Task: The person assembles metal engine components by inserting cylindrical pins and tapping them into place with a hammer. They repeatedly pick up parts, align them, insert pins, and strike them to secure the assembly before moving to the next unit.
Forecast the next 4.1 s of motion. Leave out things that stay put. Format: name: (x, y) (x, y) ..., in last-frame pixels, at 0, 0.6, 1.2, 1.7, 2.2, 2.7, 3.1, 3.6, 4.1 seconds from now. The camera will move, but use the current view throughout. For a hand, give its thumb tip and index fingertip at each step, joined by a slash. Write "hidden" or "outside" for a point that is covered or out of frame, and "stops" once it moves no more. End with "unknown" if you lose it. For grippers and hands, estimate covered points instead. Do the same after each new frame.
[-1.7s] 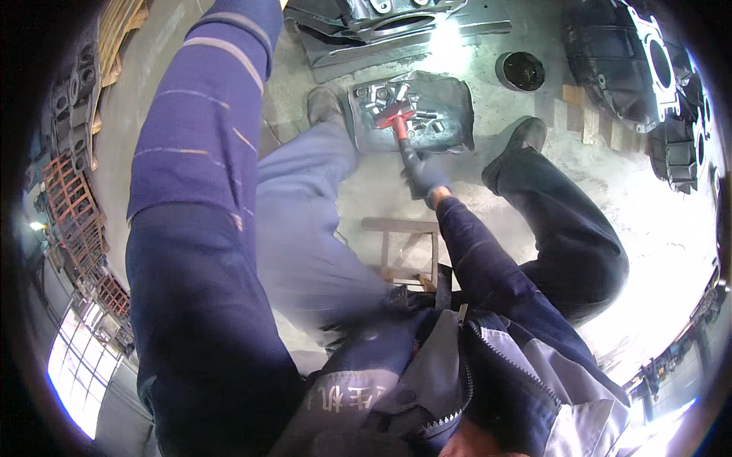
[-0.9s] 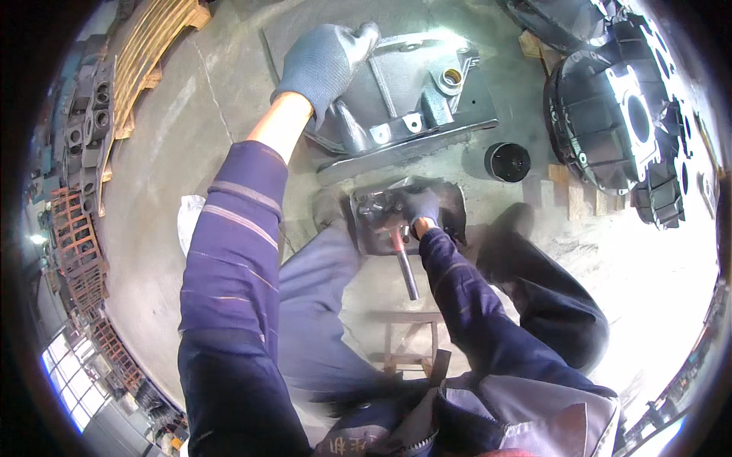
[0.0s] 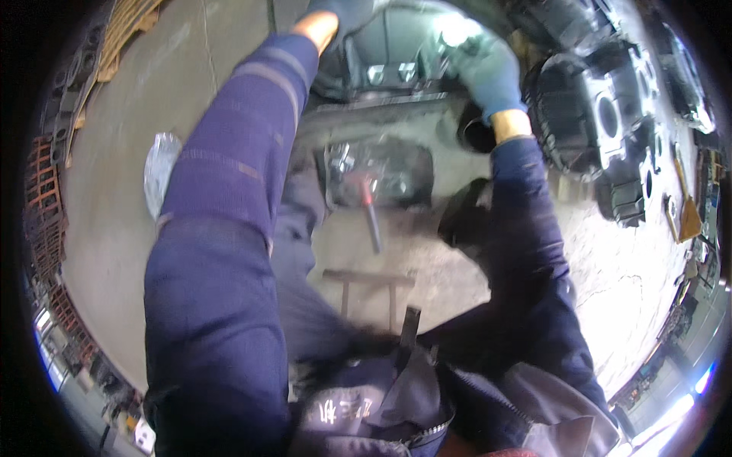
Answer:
red-handled hammer: (368, 206) (368, 193) hidden hidden hidden (577, 12) (501, 32) (498, 41) (503, 57)
left hand: outside/(365, 0) outside/(369, 6) outside/(371, 0) outside/(372, 1) outside/(373, 2) outside/(375, 1) stops
right hand: (448, 47)/(458, 34) (356, 211)/(350, 216) (666, 86)/(648, 81) (645, 50)/(634, 51) (639, 40)/(627, 29) (605, 42)/(612, 43) (532, 90)/(544, 79) (525, 101)/(538, 88) (527, 105)/(541, 103)

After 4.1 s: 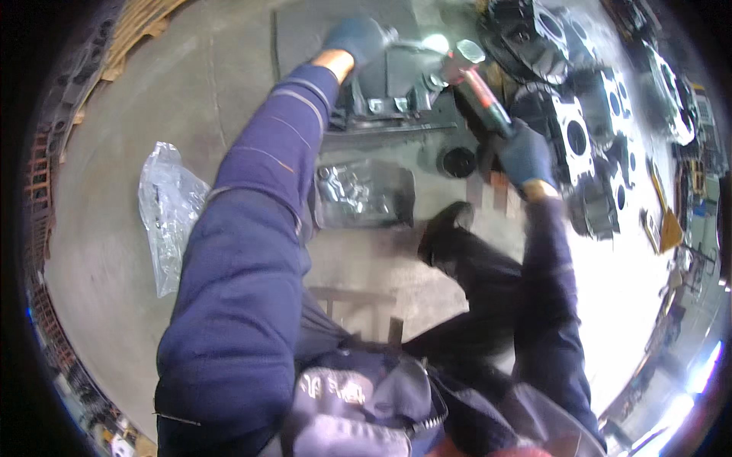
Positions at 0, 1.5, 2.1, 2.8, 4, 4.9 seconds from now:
red-handled hammer: (477, 88) (561, 83) (474, 90) (392, 207) (379, 218) (379, 218)
cylindrical steel driver pin: (435, 81) (435, 81) (435, 81) (435, 81) (411, 192) hidden
left hand: (395, 31)/(374, 37) (397, 34)/(378, 41) (403, 36)/(380, 44) (397, 32)/(376, 39) (390, 35)/(370, 41) (380, 45)/(362, 51)
right hand: (497, 129)/(510, 127) (508, 104)/(525, 99) (486, 138)/(498, 137) (390, 211)/(398, 218) (394, 201)/(399, 195) (387, 167)/(381, 172)

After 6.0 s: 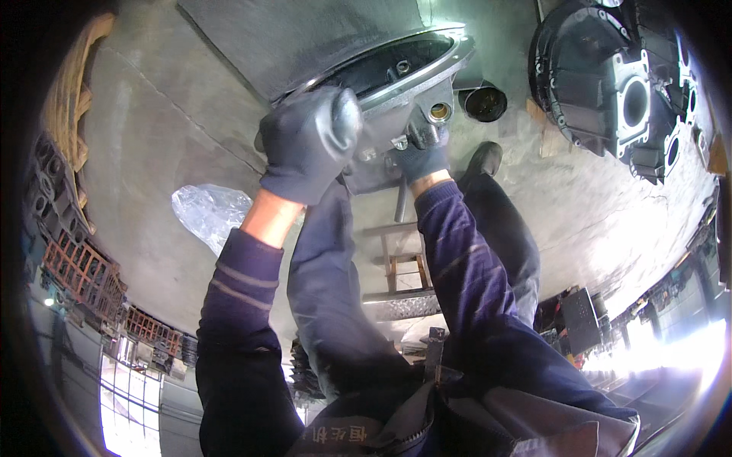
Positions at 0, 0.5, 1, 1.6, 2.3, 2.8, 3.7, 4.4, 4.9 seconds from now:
dark metal bell housing with brass bushing: (383, 109) (426, 176) (516, 266) (600, 290) (637, 296) (633, 307) (682, 268) (713, 231) hidden
left hand: (350, 100)/(343, 107) (505, 284)/(474, 289) (586, 396)/(572, 394) (637, 375)/(622, 375) (671, 374)/(666, 372) (655, 366)/(656, 361) (697, 312)/(699, 305) unknown
right hand: (419, 114)/(410, 106) (501, 200)/(477, 180) (534, 297)/(530, 273) (606, 317)/(607, 304) (638, 321)/(642, 315) (626, 325)/(631, 315) (681, 283)/(681, 275) (719, 240)/(719, 231) unknown

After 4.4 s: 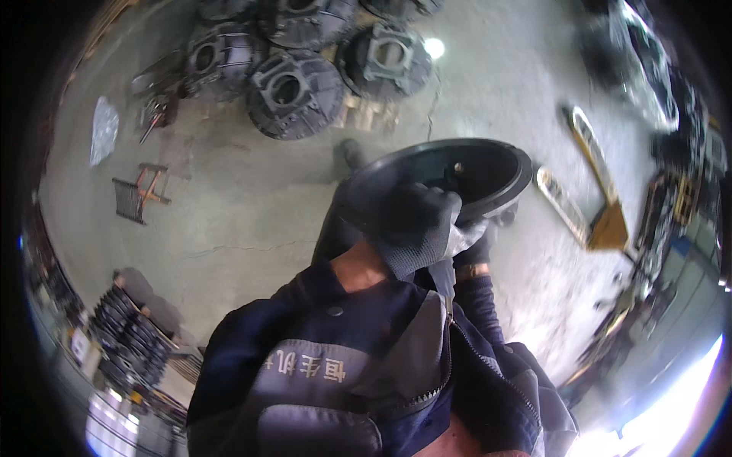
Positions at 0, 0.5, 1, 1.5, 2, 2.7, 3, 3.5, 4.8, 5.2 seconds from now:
dark metal bell housing with brass bushing: (440, 192) (413, 76) (394, 61) (388, 60) (386, 60) (275, 87) stops
left hand: (477, 220)/(448, 215) (389, 81)/(377, 84) (434, 256)/(437, 266) (456, 255)/(459, 261) (454, 242)/(458, 250) (408, 257)/(408, 264) (354, 314)/(368, 314) (250, 322)/(247, 329) (132, 254)/(134, 255) (108, 219)/(109, 221)
right hand: (474, 210)/(466, 194) (439, 58)/(424, 62) (403, 52)/(405, 45) (403, 76)/(399, 65) (407, 74)/(399, 66) (440, 53)/(442, 46) (413, 114)/(418, 111) (273, 120)/(276, 120) (151, 67)/(152, 67) (129, 95)/(130, 98)

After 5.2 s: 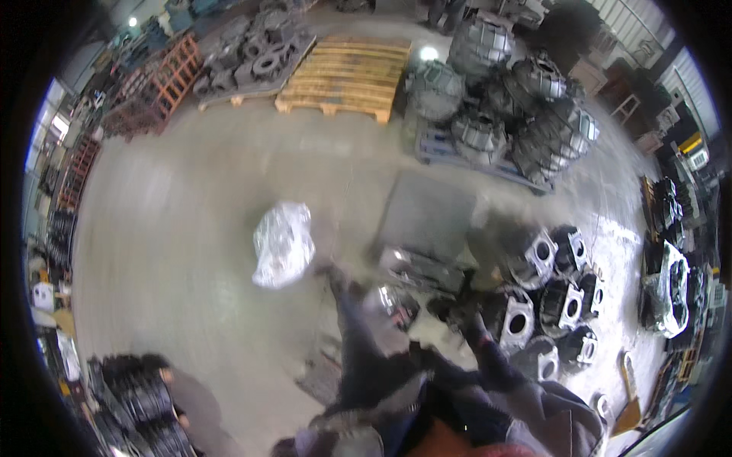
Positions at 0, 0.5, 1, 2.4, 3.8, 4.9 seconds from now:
ribbed gray metal bell housing: (482, 40) (482, 40) (482, 40) (482, 40) (500, 49) (449, 194)
left hand: (317, 401)/(317, 404) (246, 322)/(246, 326) (257, 217)/(252, 221) (448, 47)/(444, 45) (456, 60)/(456, 61) (443, 40)/(441, 41)
right hand: (455, 311)/(450, 312) (458, 271)/(457, 270) (439, 229)/(438, 231) (490, 30)/(489, 34) (519, 47)/(518, 51) (456, 187)/(448, 199)

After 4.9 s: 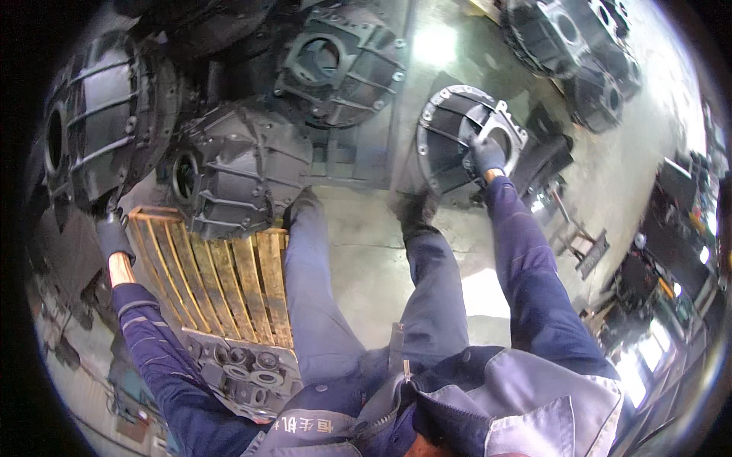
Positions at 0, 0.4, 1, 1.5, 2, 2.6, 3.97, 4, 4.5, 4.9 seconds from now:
ribbed gray metal bell housing: (469, 139) (437, 139) (437, 139) (437, 139) hidden hidden hidden hidden hidden hidden
ribbed gray metal bell housing: (109, 120) (109, 120) (107, 114) (148, 43) (428, 145) (466, 129) (438, 130) stops
ribbed gray metal bell housing: hidden hidden hidden (116, 119) (116, 119) (116, 119) (122, 105) (126, 99) (411, 118) (495, 134)
left hand: (111, 202)/(113, 201) (137, 177)/(133, 180) (236, 253)/(224, 250) (357, 387)/(351, 386) (306, 390)/(298, 386) (307, 391)/(294, 389) (255, 162)/(229, 149) (251, 160)/(225, 148) (234, 181)/(201, 166) (224, 186)/(199, 171)
right hand: (469, 135)/(480, 146) (387, 94)/(393, 84) (63, 142)/(81, 120) (127, 6)/(129, 14) (441, 133)/(450, 140) (480, 132)/(489, 138) (103, 83)/(107, 79) (105, 69)/(109, 67) (441, 107)/(442, 107) (498, 124)/(509, 135)

